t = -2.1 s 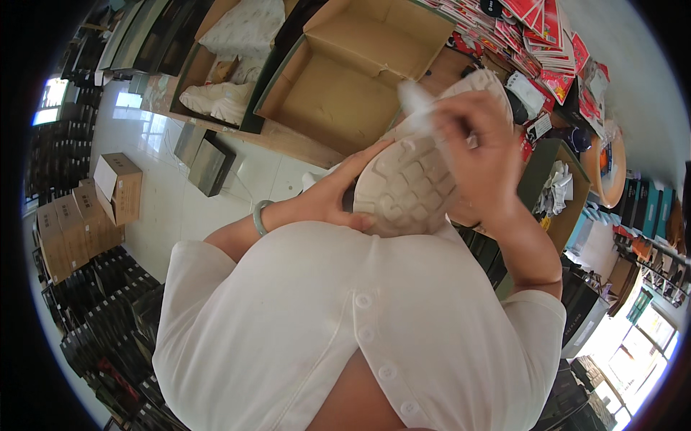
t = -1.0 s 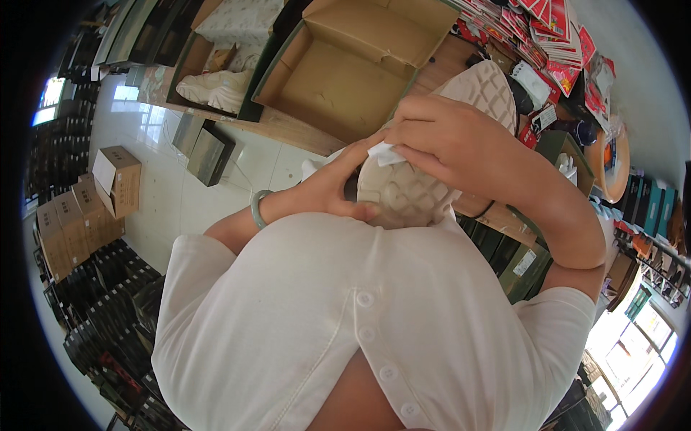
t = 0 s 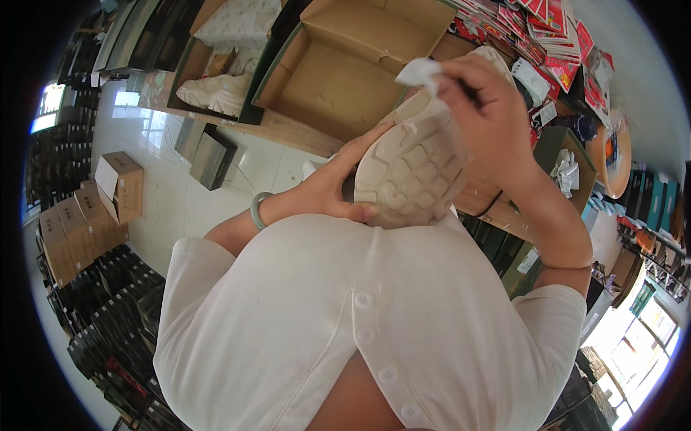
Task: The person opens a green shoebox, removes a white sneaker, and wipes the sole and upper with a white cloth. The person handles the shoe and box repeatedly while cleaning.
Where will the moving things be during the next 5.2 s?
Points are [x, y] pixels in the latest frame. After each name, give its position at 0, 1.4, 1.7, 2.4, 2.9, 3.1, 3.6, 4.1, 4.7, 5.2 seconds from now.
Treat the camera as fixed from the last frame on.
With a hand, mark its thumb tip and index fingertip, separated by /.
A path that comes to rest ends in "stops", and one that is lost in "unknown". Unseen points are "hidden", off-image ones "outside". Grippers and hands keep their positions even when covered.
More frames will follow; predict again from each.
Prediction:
off-white chunky sneaker: [432, 140] [432, 127] [433, 125] [435, 131] [431, 126] [430, 124] [428, 130] [424, 125] [401, 90] [376, 74]
small white cloth: [419, 74] [363, 155] [363, 158] [368, 150] [435, 134] [431, 140] [371, 191] [398, 196] [464, 137] [485, 121]
left hand: [379, 216]/[387, 125] [376, 213]/[389, 143] stops
right hand: [430, 95]/[425, 82] [390, 168]/[381, 155] [392, 171]/[383, 157] [391, 155]/[387, 144] [445, 139]/[442, 125] [439, 148]/[436, 131] [397, 193]/[386, 182] [431, 180]/[426, 169] [471, 146]/[474, 138] [481, 127]/[483, 119]

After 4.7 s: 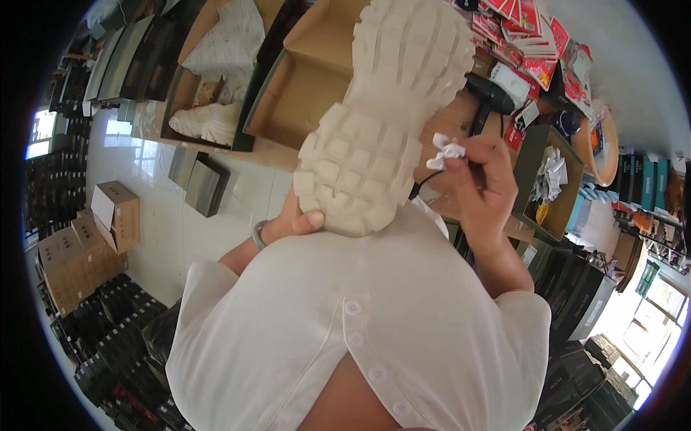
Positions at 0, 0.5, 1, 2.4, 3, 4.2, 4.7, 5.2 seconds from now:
off-white chunky sneaker: [383, 113] [358, 101] [364, 150] [237, 107] [193, 97] [175, 66] [177, 75] [192, 109]
small white cloth: [445, 152] [462, 135] hidden [388, 114] [305, 105] [215, 25] [228, 39] [166, 84]
left hand: [317, 218]/[338, 151] [287, 229]/[300, 132] [255, 207]/[282, 182] [171, 146]/[231, 116] [141, 134]/[177, 113] [157, 112]/[173, 110] [155, 101]/[171, 103] [154, 114]/[172, 110]
right hand: [453, 159]/[455, 152] [459, 141]/[460, 134] [404, 112]/[397, 98] [393, 118]/[389, 115] [312, 106]/[306, 101] [193, 24]/[231, 9] [205, 39]/[246, 20] [171, 83]/[164, 78]

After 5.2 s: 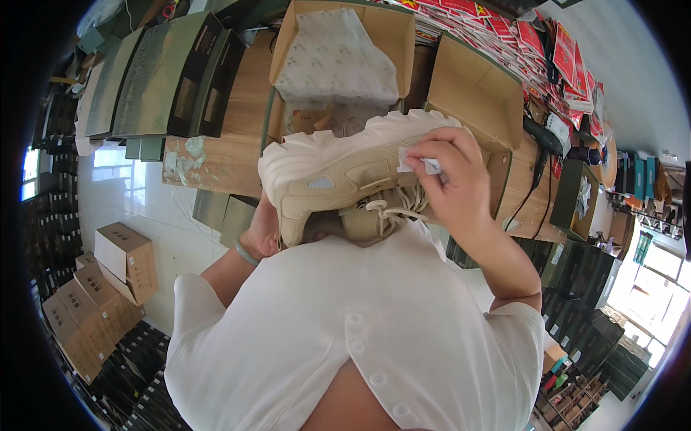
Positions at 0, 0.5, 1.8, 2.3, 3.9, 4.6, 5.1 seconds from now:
off-white chunky sneaker: [362, 172] [361, 182] [371, 177] [363, 167] [348, 154] [312, 98] [322, 104]
small white cloth: [419, 163] [420, 174] [506, 155] [507, 149] hidden hidden hidden
left hand: [271, 170]/[321, 169] [272, 176]/[319, 177] [267, 201]/[312, 191] [264, 193]/[311, 194] [276, 149]/[316, 161] [350, 142]/[352, 137] [347, 138]/[346, 127]
right hand: [420, 160]/[421, 154] [420, 166]/[421, 161] [515, 148]/[511, 142] [518, 145]/[513, 133] [406, 178]/[414, 134] [356, 123]/[376, 85] [364, 120]/[368, 82]

